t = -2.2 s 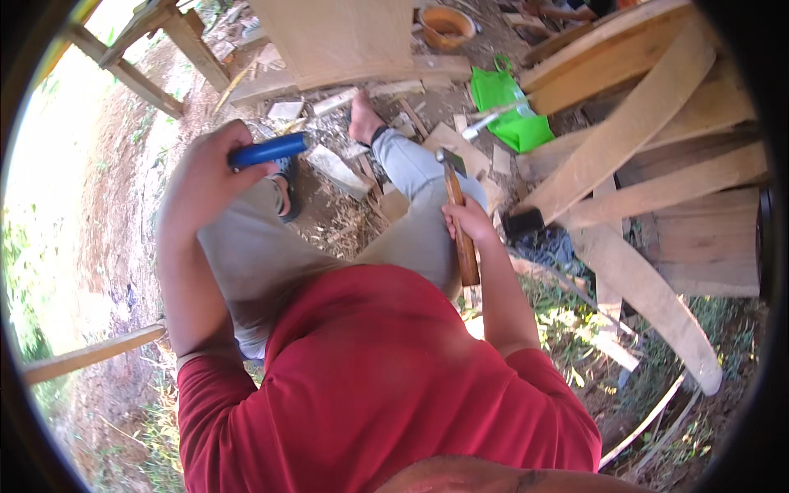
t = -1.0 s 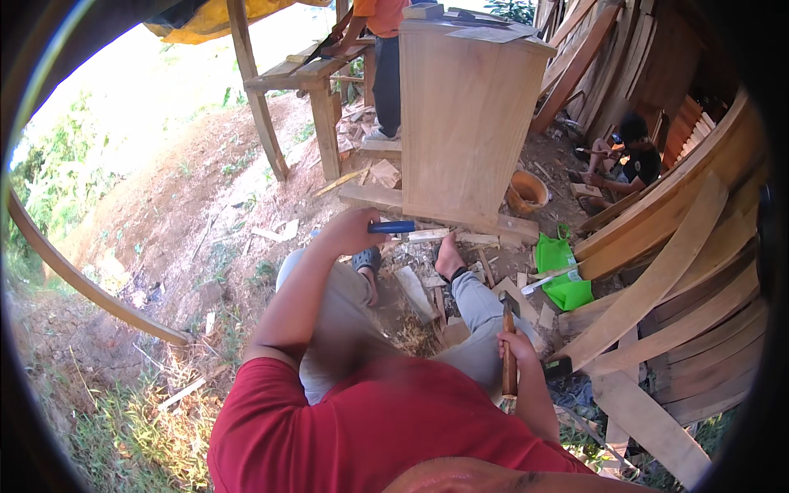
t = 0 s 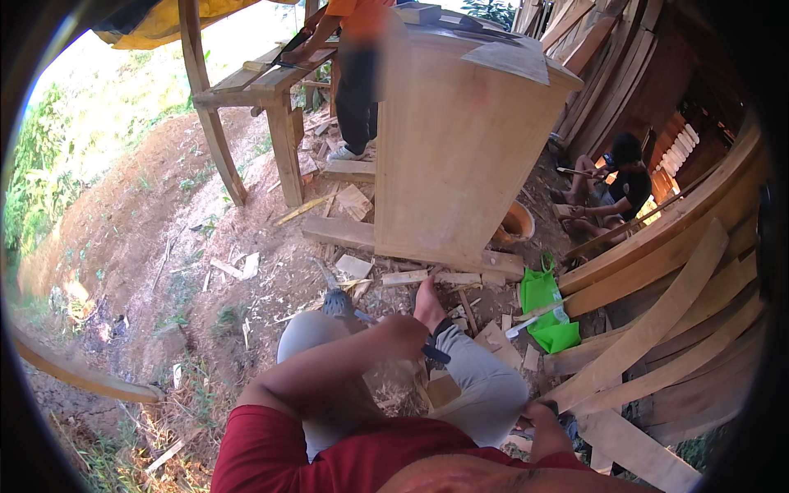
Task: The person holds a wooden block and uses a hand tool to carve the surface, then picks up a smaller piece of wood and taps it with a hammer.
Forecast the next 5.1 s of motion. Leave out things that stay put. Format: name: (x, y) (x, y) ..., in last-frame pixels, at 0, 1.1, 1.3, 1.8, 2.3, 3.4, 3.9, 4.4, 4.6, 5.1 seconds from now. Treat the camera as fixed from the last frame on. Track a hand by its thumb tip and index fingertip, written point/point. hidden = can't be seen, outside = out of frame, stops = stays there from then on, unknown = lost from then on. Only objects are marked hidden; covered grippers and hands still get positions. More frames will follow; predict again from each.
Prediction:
blue-handled chisel: (427, 350) (424, 362) (424, 358) (321, 212) (424, 206) (420, 241) (406, 233) (438, 317) (442, 321) (437, 307)
square carved wooden block: (418, 14) hidden hidden (343, 176) (445, 270) (452, 282) (443, 279) (439, 274) (444, 277) (454, 282)
left hand: (422, 356)/(410, 349) (406, 353)/(404, 353) (406, 352)/(402, 352) (329, 207)/(350, 216) (398, 222)/(456, 221) (430, 244)/(465, 248) (416, 239)/(451, 242) (402, 238)/(451, 238) (408, 242)/(455, 246) (420, 246)/(458, 254)
right hand: (514, 409)/(511, 414) (420, 4)/outside (419, 3)/outside (383, 219)/(376, 201) (454, 312)/(455, 274) (449, 339)/(461, 292) (411, 367)/(436, 307) (443, 339)/(453, 304) (453, 329)/(465, 295) (456, 315)/(471, 285)

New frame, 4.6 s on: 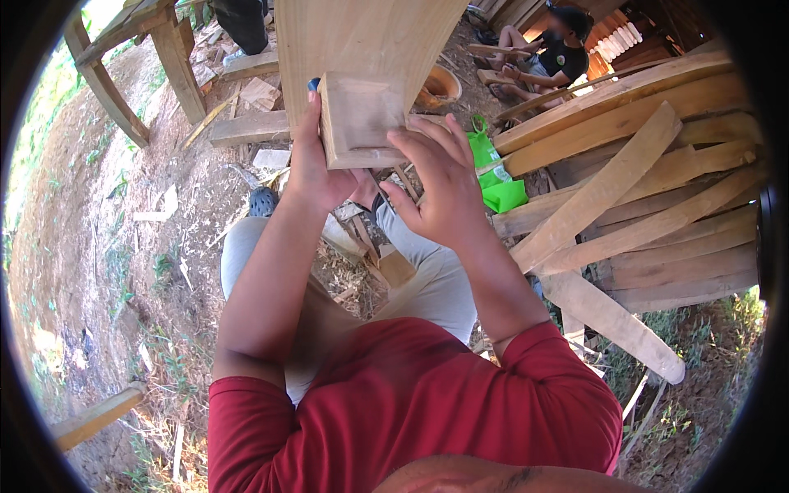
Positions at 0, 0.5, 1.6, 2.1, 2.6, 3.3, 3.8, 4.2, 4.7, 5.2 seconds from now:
blue-handled chisel: (374, 181) (364, 168) (338, 129) (329, 121) (325, 116) (323, 94) (326, 92) (322, 86) (324, 89) (331, 110)
square carved wooden block: (365, 121) (378, 129) (417, 130) (415, 132) (402, 131) (381, 153) (383, 155) (375, 142) (375, 150) (379, 171)
left hand: (314, 96)/(371, 92) (329, 102)/(376, 104) (383, 162)/(354, 126) (376, 143)/(347, 118) (333, 113)/(350, 107) (324, 130)/(369, 108) (321, 120)/(370, 111) (302, 103)/(371, 105) (308, 109)/(375, 112) (331, 161)/(365, 125)
right hand: (391, 184)/(396, 137) (390, 168)/(400, 129) (421, 160)/(435, 112) (438, 159)/(437, 124) (433, 164)/(450, 124) (405, 193)/(409, 119) (403, 198)/(408, 135) (407, 186)/(416, 148) (418, 190)/(414, 166) (415, 214)/(407, 143)

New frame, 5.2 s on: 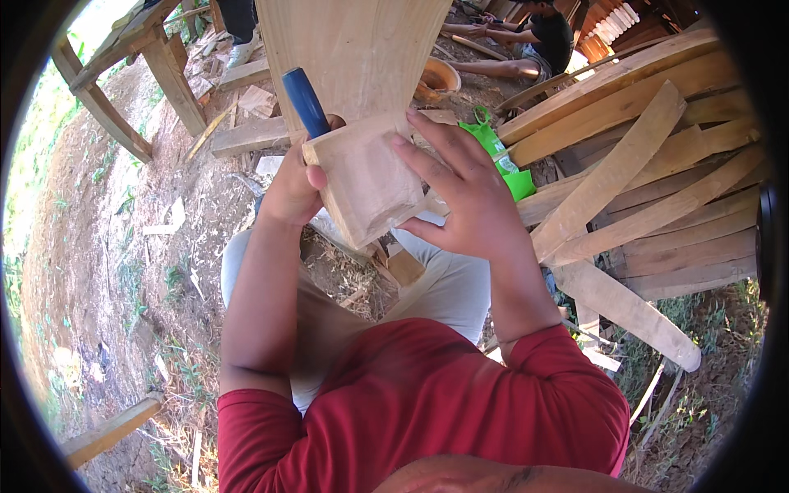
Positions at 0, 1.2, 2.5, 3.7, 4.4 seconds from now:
blue-handled chisel: (313, 118) (316, 121) (320, 112) (355, 137) (405, 203)
square carved wooden block: (367, 176) (368, 180) (368, 173) outside hidden
left hand: (312, 173)/(352, 129) (310, 175)/(356, 131) (310, 150)/(365, 127) (365, 147)/(349, 145) (384, 211)/(382, 206)
right hand: (410, 217)/(393, 146) (404, 229)/(379, 158) (403, 221)/(358, 167) (330, 20)/outside unknown

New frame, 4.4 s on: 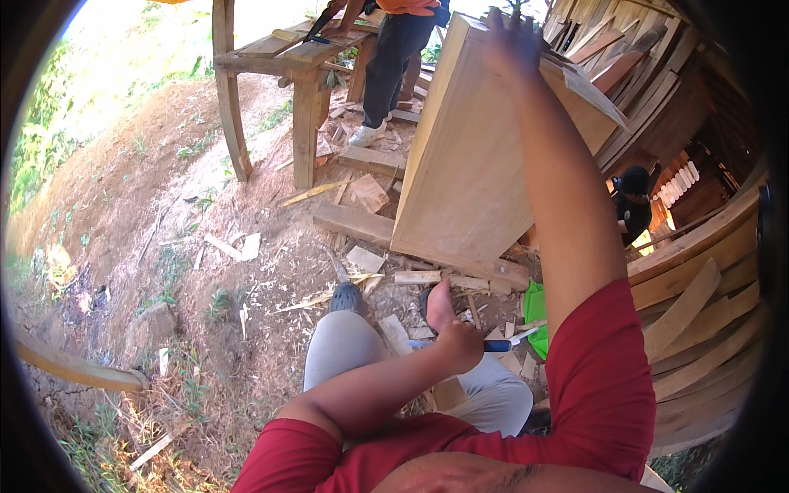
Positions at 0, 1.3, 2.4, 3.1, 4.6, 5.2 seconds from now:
blue-handled chisel: (489, 346) (469, 334) (441, 316) (435, 338) (455, 391) (492, 403)
left hand: (472, 348)/(469, 342) (446, 347)/(443, 343) (439, 328)/(433, 314) (436, 353)/(424, 340) (459, 407)/(466, 401) (408, 347)/(413, 326)
right hand: (489, 30)/(498, 8) (645, 325)/(645, 307) (499, 409)/(516, 394) outside (453, 424)/(457, 403) (488, 407)/(483, 411)

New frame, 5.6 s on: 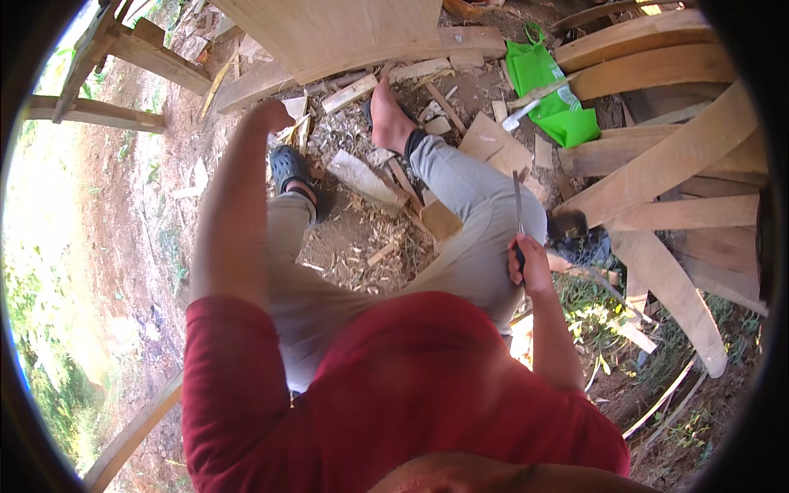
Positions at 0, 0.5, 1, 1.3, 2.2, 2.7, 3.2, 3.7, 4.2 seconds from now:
blue-handled chisel: (519, 232) (530, 221) (526, 217) (521, 216) (543, 223) (685, 146) outside (550, 142) (541, 210)
short narrow piece of wood: (349, 92) (354, 94) (342, 95) (315, 74) (494, 173) (481, 131) (375, 101) (230, 60) (207, 13)
left hand: (294, 128)/(279, 127) (334, 107)/(333, 103) (338, 113)/(339, 119) (298, 106)/(329, 105) (306, 194)/(263, 139) (382, 193)/(334, 149) (346, 203)/(351, 140) (229, 149)/(267, 92) (235, 86)/(237, 50)
right hand: (519, 236)/(512, 248) (529, 228)/(523, 243) (527, 221)/(521, 237) (522, 217)/(517, 234) (526, 232)/(524, 247) (568, 136)/(591, 78) (435, 38)/(489, 41) (534, 139)/(542, 161) (537, 186)/(542, 201)

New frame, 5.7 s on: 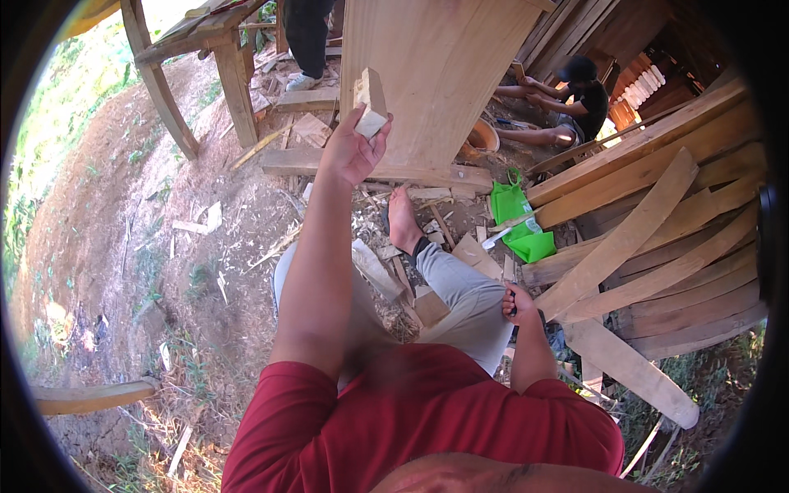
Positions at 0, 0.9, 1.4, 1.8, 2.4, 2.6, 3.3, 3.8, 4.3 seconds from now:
wooden-handled hammer: hidden hidden hidden hidden hidden hidden hidden (479, 369) (480, 349)
short narrow piece of wood: (370, 102) (361, 80) (388, 100) (384, 99) (321, 96) (318, 112) (343, 107) (331, 141) (282, 144)
left hand: (361, 107)/(378, 110) (377, 118)/(362, 102) (385, 125)/(371, 100) (382, 127)/(366, 104) (361, 126)/(340, 110) (338, 120)/(337, 115) (343, 129)/(344, 119) (309, 142)/(301, 133) (290, 172)/(288, 156)
right hand: (506, 281)/(510, 292) (500, 282)/(505, 292) (499, 281)/(505, 291) (498, 282)/(504, 291) (498, 281)/(504, 292) (498, 282)/(504, 291) (500, 281)/(504, 295) (515, 315)/(506, 322) (473, 356)/(475, 361)

